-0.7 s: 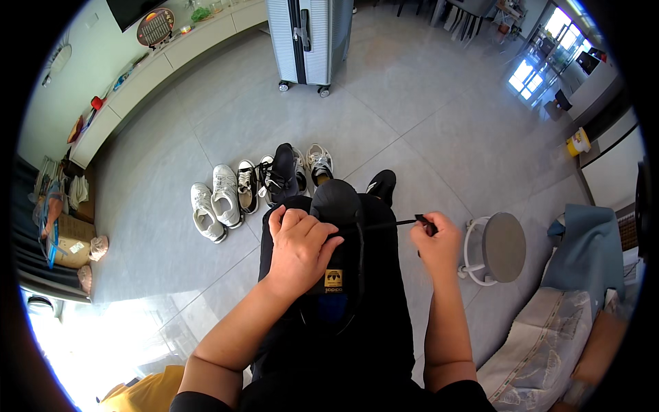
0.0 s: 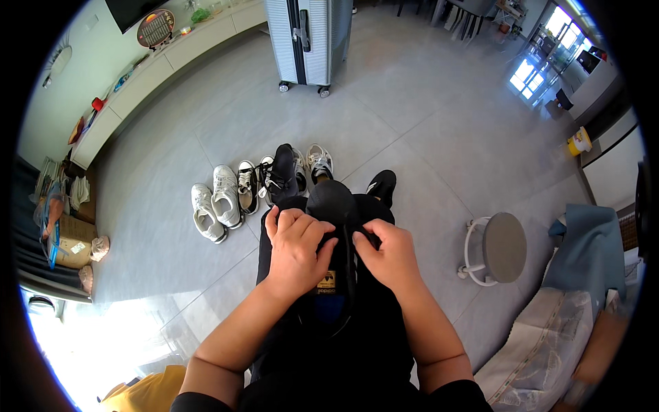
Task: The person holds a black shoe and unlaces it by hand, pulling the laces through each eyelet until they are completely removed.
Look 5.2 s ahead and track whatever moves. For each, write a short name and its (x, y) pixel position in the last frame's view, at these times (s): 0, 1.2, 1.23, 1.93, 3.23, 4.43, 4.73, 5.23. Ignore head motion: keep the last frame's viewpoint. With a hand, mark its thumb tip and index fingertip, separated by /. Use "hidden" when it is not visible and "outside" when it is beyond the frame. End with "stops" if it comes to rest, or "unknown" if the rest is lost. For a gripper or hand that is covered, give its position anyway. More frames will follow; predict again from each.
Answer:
black sneaker with yellow tongue label: (334, 257) (327, 257) (328, 257) (358, 259) (339, 265) (344, 262) stops
black shoelace: (356, 233) (335, 227) (334, 227) (373, 238) (341, 244) (351, 237) (351, 235) (361, 232)
left hand: (331, 240)/(330, 231) (304, 217)/(308, 220) (306, 217)/(309, 221) (371, 250)/(365, 239) (334, 246)/(329, 252) (344, 248)/(344, 243) (346, 251)/(345, 240) (348, 254)/(352, 238)
right hand: (361, 235)/(364, 232) (356, 219)/(358, 219) (354, 219)/(355, 218) (378, 235)/(382, 236) (346, 239)/(350, 244) (358, 237)/(363, 238) (350, 230)/(361, 240) (361, 227)/(366, 236)

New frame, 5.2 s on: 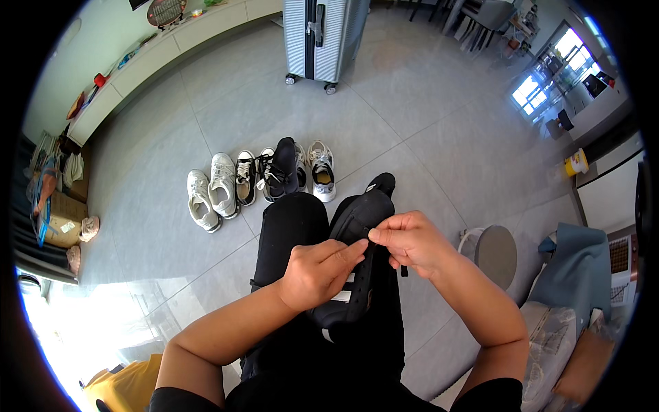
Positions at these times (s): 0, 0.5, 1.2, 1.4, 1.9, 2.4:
black sneaker with yellow tongue label: (355, 265) (354, 265) (342, 262) (333, 258) stops
black shoelace: (370, 235) (363, 239) (355, 229) (364, 231) (351, 233) (351, 235)
left hand: (355, 256)/(362, 241) (350, 257)/(357, 246) (337, 248)/(321, 230) (313, 237)/(306, 227) (333, 241)/(332, 236) (352, 260)/(345, 251)
right hand: (370, 231)/(374, 240) (366, 239)/(373, 244) (372, 224)/(368, 222) (378, 233)/(376, 224) (359, 239)/(362, 231) (362, 231)/(364, 238)

